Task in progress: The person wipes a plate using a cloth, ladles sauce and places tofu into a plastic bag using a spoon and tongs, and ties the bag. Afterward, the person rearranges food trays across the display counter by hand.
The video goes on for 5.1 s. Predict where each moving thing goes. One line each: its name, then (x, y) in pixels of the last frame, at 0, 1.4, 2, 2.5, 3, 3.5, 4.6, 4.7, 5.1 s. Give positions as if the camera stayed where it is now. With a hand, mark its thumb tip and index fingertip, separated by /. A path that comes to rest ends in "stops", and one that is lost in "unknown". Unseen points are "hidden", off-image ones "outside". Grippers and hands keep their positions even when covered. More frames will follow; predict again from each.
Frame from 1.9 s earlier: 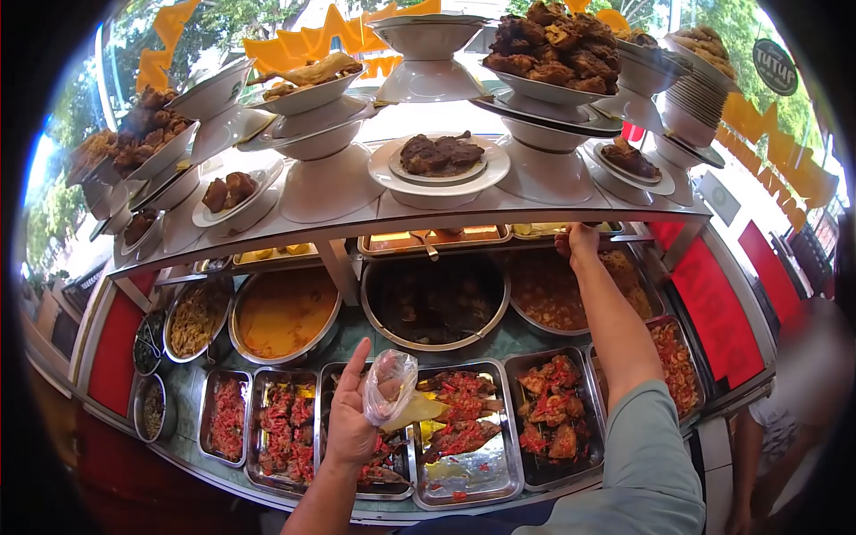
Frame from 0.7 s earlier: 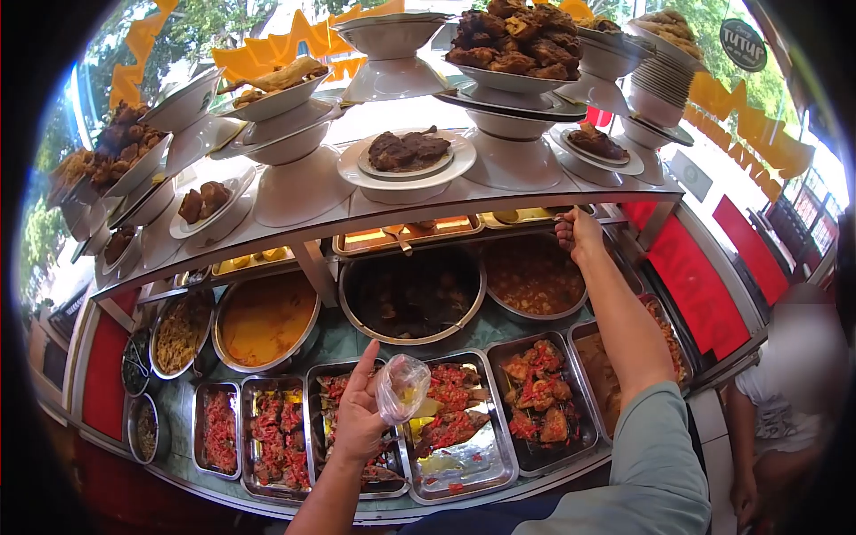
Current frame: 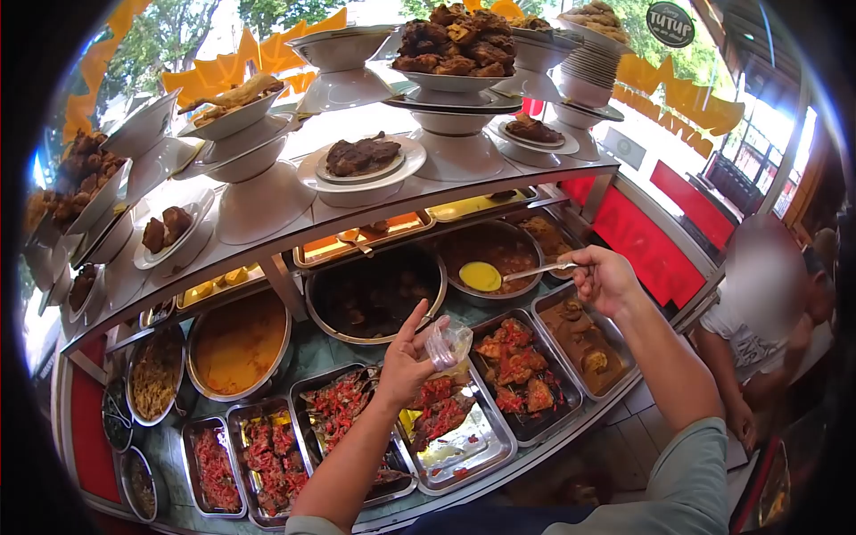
clear plastic bag: (449, 348) (417, 348) (399, 364) (406, 375) (437, 369) (469, 372) (415, 355) (409, 356) (396, 360)
metal ladle: (515, 274) hidden hidden (502, 201) (515, 253) (530, 353) (499, 199) (492, 201) hidden
left hand: (453, 358)/(423, 301) (423, 355)/(378, 308) (407, 372)/(357, 327) (412, 383)/(363, 331) (440, 378)/(407, 321) (474, 379)/(454, 317) (417, 362)/(372, 313) (411, 364)/(365, 317) (397, 365)/(353, 323)
right hand: (581, 253)/(564, 258) (511, 193)/(507, 199) (494, 198)/(489, 200) (517, 200)/(511, 202) (570, 242)/(555, 244) (588, 335)/(571, 338) (506, 194)/(504, 197) (498, 197)/(498, 198) (489, 192)/(483, 201)

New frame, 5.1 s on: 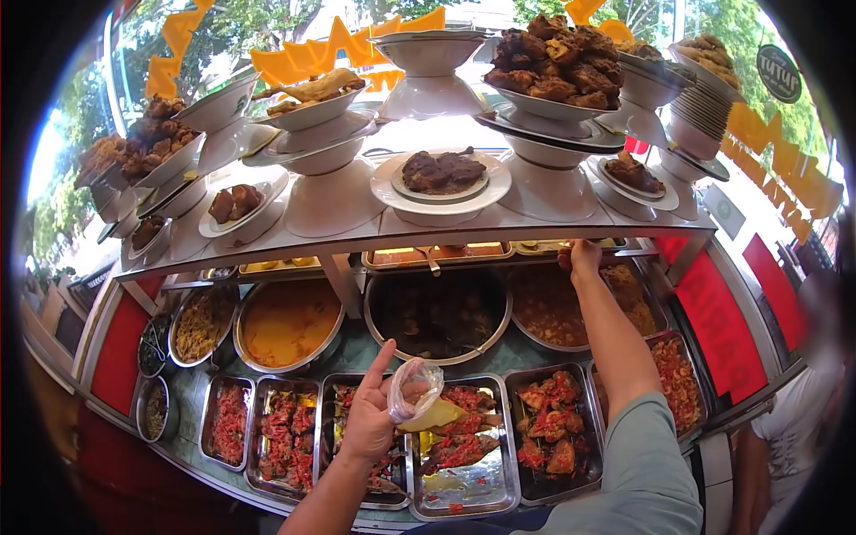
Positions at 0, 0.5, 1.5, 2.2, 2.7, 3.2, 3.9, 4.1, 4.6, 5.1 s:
clear plastic bag: (420, 397) (419, 399) (456, 398) (482, 433) (468, 404) (441, 392) (425, 404) (431, 404) (465, 406) (496, 419)
metal ladle: hidden hidden (569, 289) (489, 484) (528, 386) (573, 245) (561, 246) (571, 245) (577, 297) (535, 439)
left hand: (416, 407)/(392, 345) (418, 408)/(392, 347) (457, 412)/(443, 344) (486, 442)/(498, 373) (473, 412)/(472, 350) (439, 398)/(422, 340) (423, 407)/(403, 351) (430, 409)/(410, 352) (466, 414)/(455, 351) (497, 426)/(495, 361)
right hand: (576, 233)/(568, 240) (591, 227)/(580, 239) (627, 287)/(612, 287) (559, 477)/(551, 462) (614, 365)/(596, 365) (593, 245)/(587, 245) (580, 243)/(574, 245) (589, 245)/(584, 246) (639, 295)/(624, 294) (615, 417)/(598, 415)

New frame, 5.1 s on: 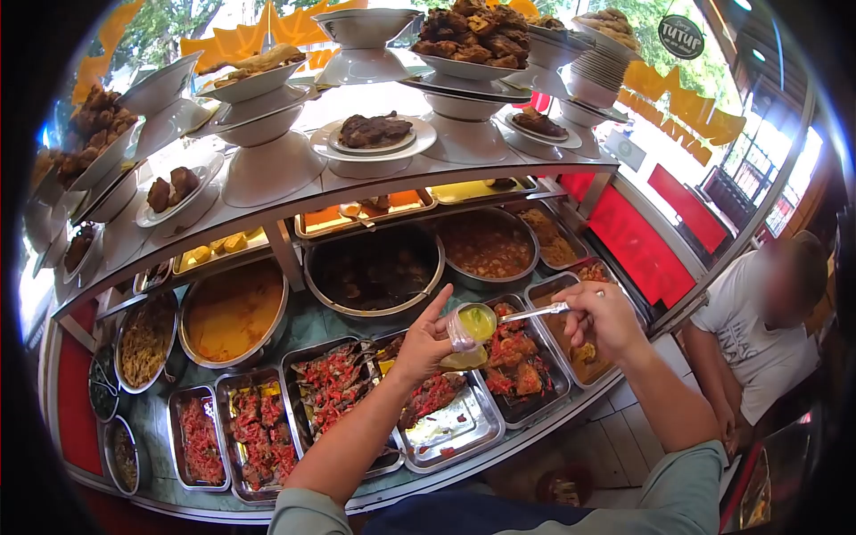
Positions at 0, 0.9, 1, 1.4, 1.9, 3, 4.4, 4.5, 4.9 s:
clear plastic bag: (465, 338) (408, 322) (393, 330) (303, 426) (192, 518) hidden hidden outside (153, 522)
metal ladle: (519, 316) (499, 196) (494, 191) (487, 196) (480, 190) (480, 190) (480, 190) (480, 190) hidden
left hand: (470, 341)/(449, 288) (406, 321)/(369, 282) (389, 334)/(349, 292) (293, 429)/(241, 390) outside/(148, 494) outside/(451, 526) unknown
right hand: (573, 297)/(557, 302) (516, 198)/(507, 197) (502, 194)/(497, 191) (489, 212)/(494, 184) (476, 313)/(474, 289) unknown

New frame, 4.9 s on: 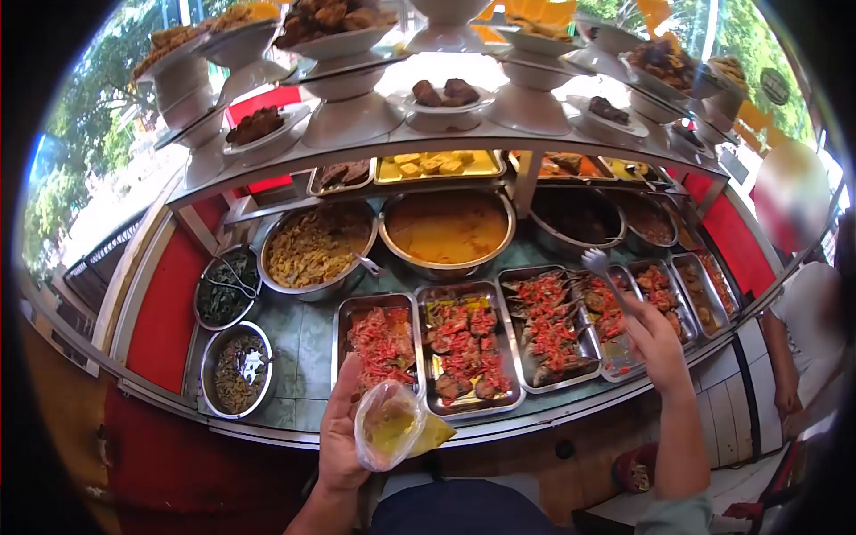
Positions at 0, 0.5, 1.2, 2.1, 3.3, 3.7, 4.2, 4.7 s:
clear plastic bag: (397, 427) (312, 421) (311, 414) (419, 290) (464, 305) (408, 287) (375, 299) (374, 300)
metal tongs: (610, 280) hidden hidden (488, 171) (485, 280) (482, 194) (468, 175) (457, 162)
yellow tofu piece: hidden hidden hidden hidden (453, 307) (406, 294) (375, 305) (375, 307)
left hand: (394, 459)/(352, 356) (265, 416)/(274, 392) (263, 407)/(265, 383) (422, 305)/(395, 256) (466, 320)/(464, 254) (410, 300)/(400, 251) (377, 313)/(359, 265) (376, 316)/(359, 267)
right hand: (630, 319)/(624, 303) (469, 147)/(476, 137) (478, 134)/(485, 132) (502, 176)/(501, 184) (533, 292)/(519, 268) (510, 205)/(511, 203) (448, 167)/(451, 150) (462, 159)/(465, 164)

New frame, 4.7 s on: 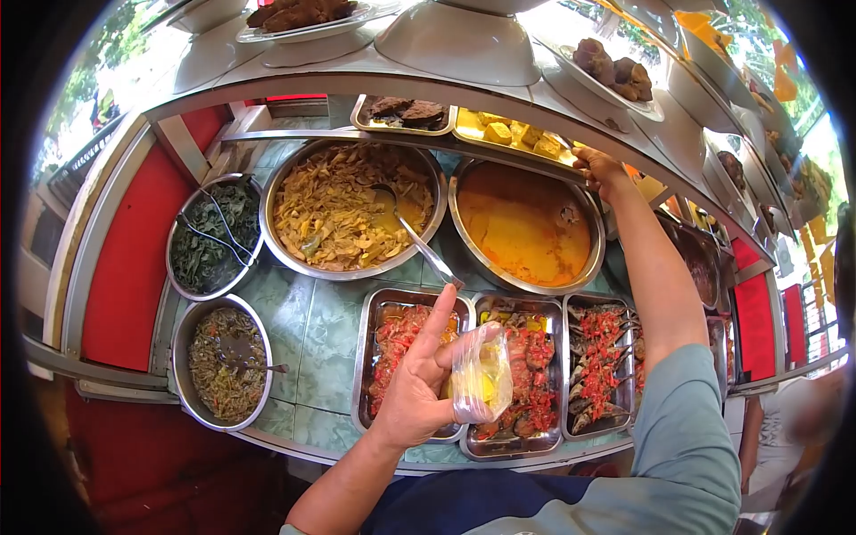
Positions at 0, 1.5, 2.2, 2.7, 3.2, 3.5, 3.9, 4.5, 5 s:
clear plastic bag: (481, 374) (518, 331) (563, 345) (570, 373) (575, 383) (593, 389) (630, 425) (637, 456) (662, 478)
metal tongs: (567, 148) (584, 164) (593, 361) (608, 380) (656, 376) (629, 385) (632, 370) stops
yellow tofu piece: (481, 387) (522, 346) hidden hidden hidden hidden hidden hidden hidden
yellow tofu piece: hidden hidden (585, 338) (590, 376) (574, 373) (587, 380) (627, 426) (639, 475) (668, 498)
left hand: (493, 414)/(448, 294) (532, 351)/(479, 259) (572, 363)/(547, 269) (572, 395)/(564, 293) (579, 407)/(564, 300) (602, 404)/(571, 307) (660, 448)/(597, 367) (672, 478)/(603, 454) (695, 491)/(645, 505)
right hand: (576, 148)/(574, 154) (597, 172)/(595, 175) (621, 391)/(620, 368) (646, 414)/(646, 387) (667, 415)/(675, 395) (646, 411)/(659, 398) (695, 384)/(707, 367) (721, 263)/(726, 241) (721, 245)/(722, 237)

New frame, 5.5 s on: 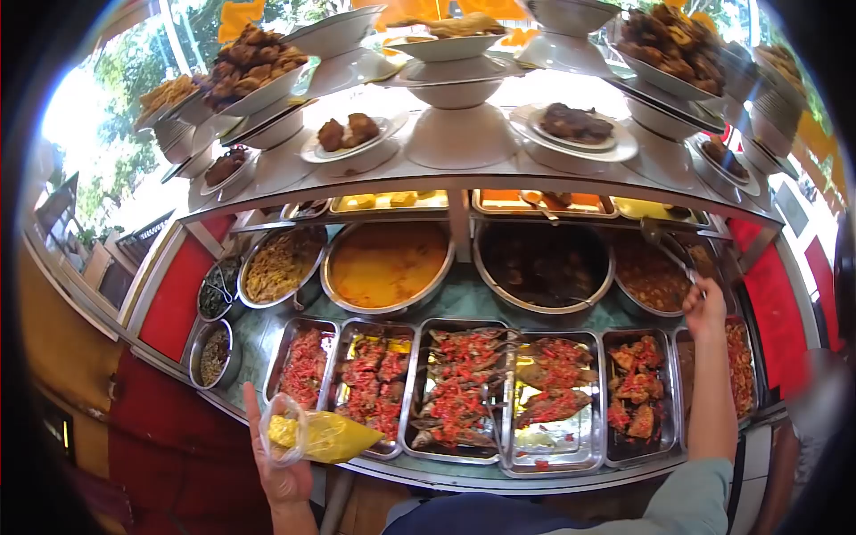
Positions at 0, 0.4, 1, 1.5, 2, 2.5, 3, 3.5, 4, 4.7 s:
clear plastic bag: (314, 435) (247, 391) (203, 383) (206, 385) (216, 385) (248, 352) (301, 334) (316, 340) (300, 338) (279, 317)
metal ladle: (673, 254) (444, 287) (408, 205) (407, 208) (398, 213) (385, 247) (325, 309) (294, 320) (249, 321) (291, 287)
yellow tofu piece: (282, 431) (231, 387) (193, 378) (197, 382) (208, 382) (246, 349) (302, 328) hidden hidden (280, 314)
left hand: (280, 453)/(249, 390) (220, 395)/(223, 347) (185, 381)/(187, 348) (184, 386)/(197, 355) (189, 376)/(211, 350) (236, 362)/(248, 307) (293, 345)/(305, 284) (309, 351)/(327, 291) (290, 348)/(311, 293) (268, 329)/(287, 276)
right hand: (700, 279)/(693, 272) (502, 315)/(489, 306) (418, 214)/(429, 204) (437, 206)/(430, 208) (430, 215)/(424, 217) (430, 257)/(426, 252) (384, 324)/(380, 317) (331, 328)/(342, 326) (273, 380)/(267, 347) (328, 304)/(337, 292)

